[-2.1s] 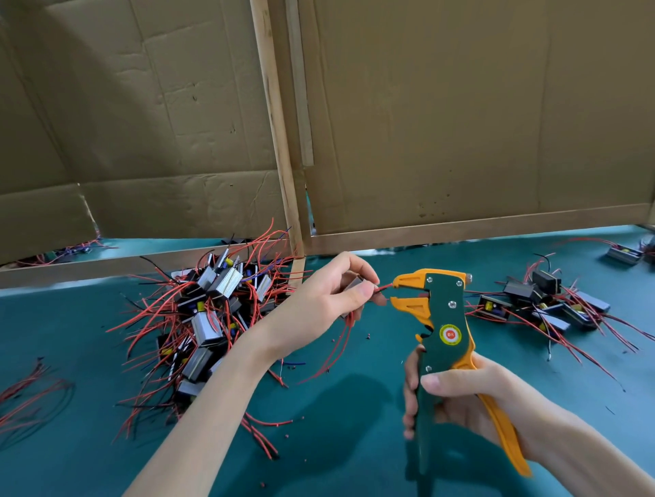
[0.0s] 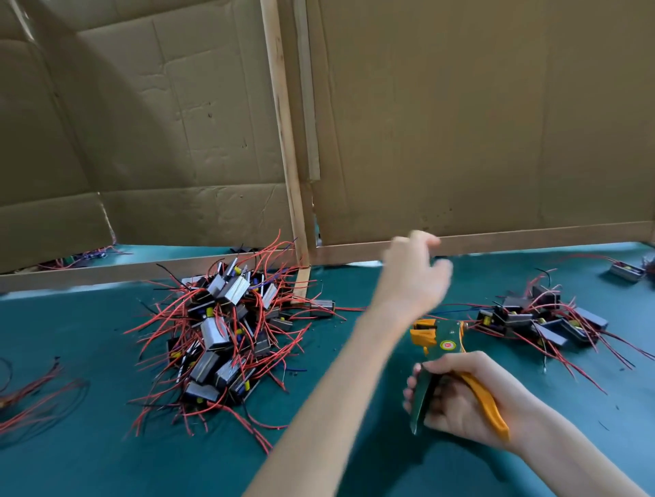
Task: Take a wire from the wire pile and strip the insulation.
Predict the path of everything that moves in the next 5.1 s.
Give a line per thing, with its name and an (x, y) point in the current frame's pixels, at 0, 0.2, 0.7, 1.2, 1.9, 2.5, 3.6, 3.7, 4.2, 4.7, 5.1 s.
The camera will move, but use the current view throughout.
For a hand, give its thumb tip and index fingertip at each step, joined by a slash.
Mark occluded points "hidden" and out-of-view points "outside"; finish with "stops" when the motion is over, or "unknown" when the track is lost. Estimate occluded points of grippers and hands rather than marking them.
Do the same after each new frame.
green and yellow wire stripper: (446, 348) (441, 349) (438, 349) (451, 340) (457, 339) (449, 336) (448, 338) (450, 338) (461, 331) (451, 340) (450, 349)
small black module with wires: (235, 289) (239, 279) (248, 254) (350, 326) (356, 337) (352, 325) (347, 341) (355, 341) (350, 317) (355, 328) (348, 328)
left hand: (440, 263)/(432, 239) (275, 272)/(273, 252) (269, 240)/(271, 245) (347, 305)/(343, 309) (372, 340)/(371, 341) (386, 296)/(385, 303) (368, 282)/(361, 297) (364, 282)/(369, 304) (383, 292)/(387, 288) (395, 298)/(398, 303) (387, 304)/(389, 311)
right hand: (420, 381)/(410, 381) (416, 383)/(408, 384) (417, 397)/(406, 390) (426, 371)/(418, 374) (431, 365)/(422, 370) (421, 387)/(413, 386) (405, 380)/(428, 401) (411, 376)/(416, 385) (424, 387)/(421, 376) (415, 394)/(414, 390) (404, 396)/(420, 401)

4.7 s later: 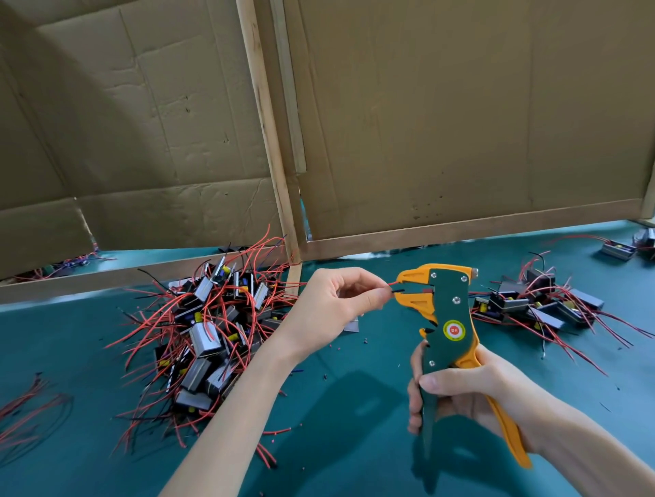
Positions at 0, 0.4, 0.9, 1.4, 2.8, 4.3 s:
green and yellow wire stripper: (450, 331) (450, 340) (455, 333) (455, 366) (460, 321) (457, 326)
small black module with wires: (350, 325) (342, 326) (336, 311) (505, 297) (496, 287) (496, 287)
small black module with wires: (316, 304) (316, 304) (316, 304) (316, 304) (356, 291) (352, 312)
left hand: (390, 291)/(394, 296) (382, 298)/(385, 305) (359, 283)/(366, 286) (503, 297)/(518, 285) (354, 269)/(345, 258) (391, 286)/(396, 294)
right hand: (415, 389)/(414, 385) (404, 393)/(422, 396) (419, 363)/(408, 353) (428, 364)/(407, 361) (437, 344)/(425, 340) (415, 373)/(424, 370)

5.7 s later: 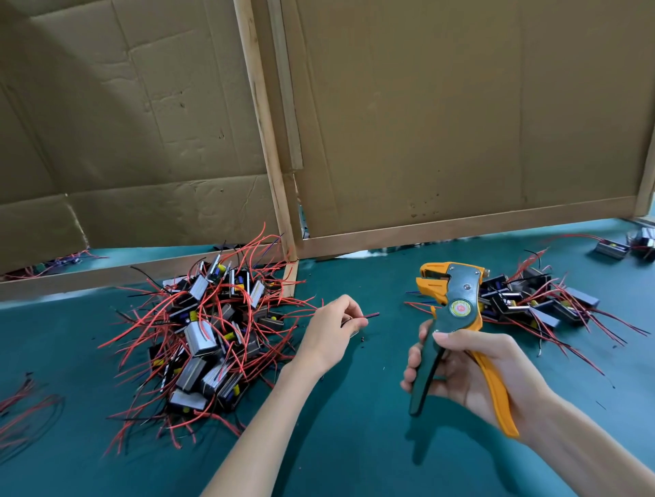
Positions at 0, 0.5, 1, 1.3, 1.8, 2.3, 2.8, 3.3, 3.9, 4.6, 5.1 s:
green and yellow wire stripper: (457, 312) (454, 313) (450, 317) (450, 321) (452, 330) (446, 321) (438, 335) (441, 334) (442, 335) (444, 334) (450, 329)
small black module with wires: (348, 326) (350, 305) (351, 301) (357, 309) (350, 312) (342, 316) (407, 243) (490, 279) stops
small black module with wires: hidden hidden hidden hidden hidden hidden (215, 265) (215, 265) (219, 266) (211, 212) (349, 305)
left hand: (364, 321)/(360, 321) (363, 277)/(371, 280) (383, 278)/(389, 272) (393, 284)/(395, 288) (391, 292)/(392, 294) (369, 293)/(372, 298) (401, 215)/(406, 211) (382, 281)/(409, 271) (222, 272)/(208, 258) (220, 207)/(212, 207) (350, 302)/(346, 302)
right hand: (433, 344)/(416, 341) (430, 349)/(413, 346) (421, 360)/(408, 354) (417, 368)/(411, 359) (409, 378)/(418, 375) (416, 377)/(404, 359) (416, 379)/(404, 376) (417, 371)/(408, 373) (419, 370)/(409, 371) (419, 363)/(411, 364) (425, 360)/(415, 362)

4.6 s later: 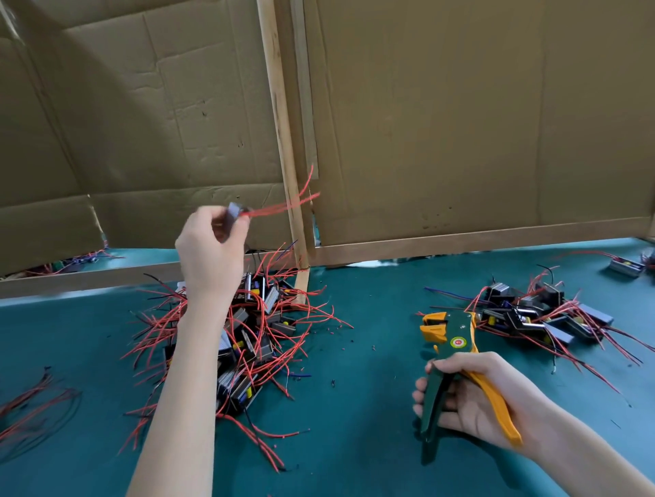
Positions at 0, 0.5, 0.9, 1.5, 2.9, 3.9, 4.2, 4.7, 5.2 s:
green and yellow wire stripper: (456, 345) (463, 341) (472, 336) (477, 334) (469, 331) (471, 327) (455, 330) (460, 329) (465, 320)
small black module with wires: (234, 217) (362, 313) (367, 334) (371, 334) (358, 324) (379, 341) (361, 330) (373, 336) (368, 326)
left hand: (241, 213)/(234, 213) (362, 309)/(358, 310) (362, 301)/(357, 303) (374, 294)/(373, 305) (404, 289)/(402, 291) (389, 283)/(401, 301) (368, 287)/(376, 307) (383, 318)/(386, 338) (381, 288)/(392, 299)
right hand: (431, 373)/(423, 374) (437, 370)/(427, 372) (445, 360)/(434, 359) (448, 356)/(437, 354) (438, 381)/(430, 370) (434, 363)/(432, 365) (444, 350)/(426, 351) (450, 333)/(417, 344) (441, 345)/(421, 338)

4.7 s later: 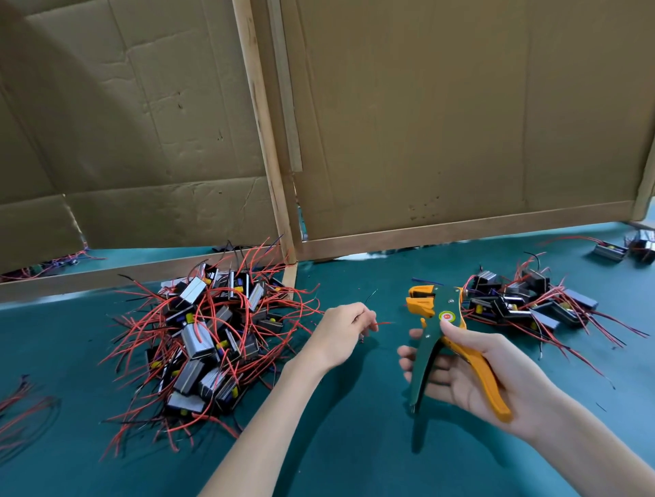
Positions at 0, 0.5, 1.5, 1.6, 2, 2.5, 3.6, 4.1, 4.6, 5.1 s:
small black module with wires: (360, 330) (353, 320) (348, 316) (346, 317) (352, 317) hidden (541, 292) stops
small black module with wires: (242, 283) (242, 283) (242, 283) (242, 283) (242, 283) (242, 283) (240, 277) (293, 230) (342, 278) (345, 295)
left hand: (370, 311)/(374, 331) (367, 281)/(378, 292) (386, 279)/(388, 288) (385, 280)/(388, 289) (378, 285)/(378, 291) (468, 241)/(479, 243) (247, 275)/(224, 243) (295, 220)/(293, 214) (337, 243)/(352, 251) (364, 261)/(374, 267)
right hand: (437, 324)/(405, 336) (427, 337)/(407, 330) (414, 381)/(408, 362) (416, 388)/(412, 369) (406, 364)/(401, 355) (416, 373)/(404, 365) (415, 364)/(411, 363) (422, 356)/(415, 352) (422, 351)/(415, 348) (417, 362)/(406, 349)

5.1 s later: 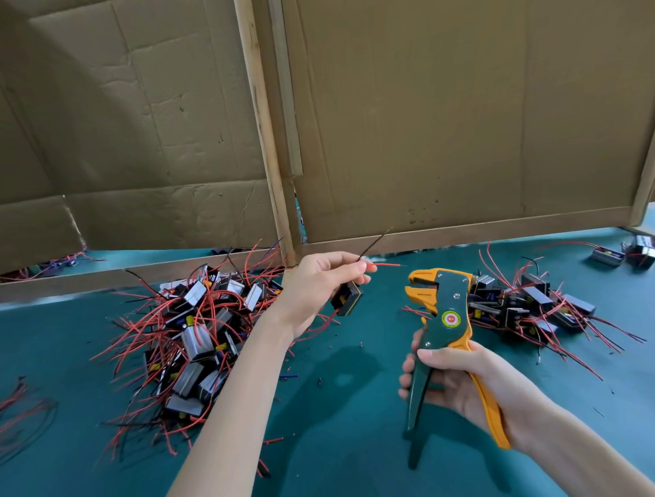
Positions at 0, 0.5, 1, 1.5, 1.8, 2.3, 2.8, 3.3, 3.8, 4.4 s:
green and yellow wire stripper: (448, 321) (454, 321) (459, 326) (479, 309) (462, 317) (457, 323) (466, 323) (474, 312) (493, 308) (466, 318)
small black module with wires: (346, 298) (364, 311) (361, 312) (369, 300) (357, 290) (357, 302) (356, 309) (369, 300) hidden hidden
left hand: (365, 265)/(375, 271) (401, 279)/(401, 286) (399, 283)/(397, 289) (381, 262)/(388, 272) (384, 265)/(392, 269) (397, 278)/(400, 282) (393, 281)/(401, 288) (380, 264)/(392, 267) (469, 245)/(494, 235) (253, 292)/(250, 282)
right hand: (418, 366)/(406, 352) (416, 369)/(409, 350) (415, 372)/(421, 371) (436, 346)/(424, 334) (418, 367)/(415, 350) (414, 377)/(413, 361) (412, 364)/(435, 375) (436, 341)/(425, 337) (445, 336)/(438, 322) (428, 352)/(420, 340)

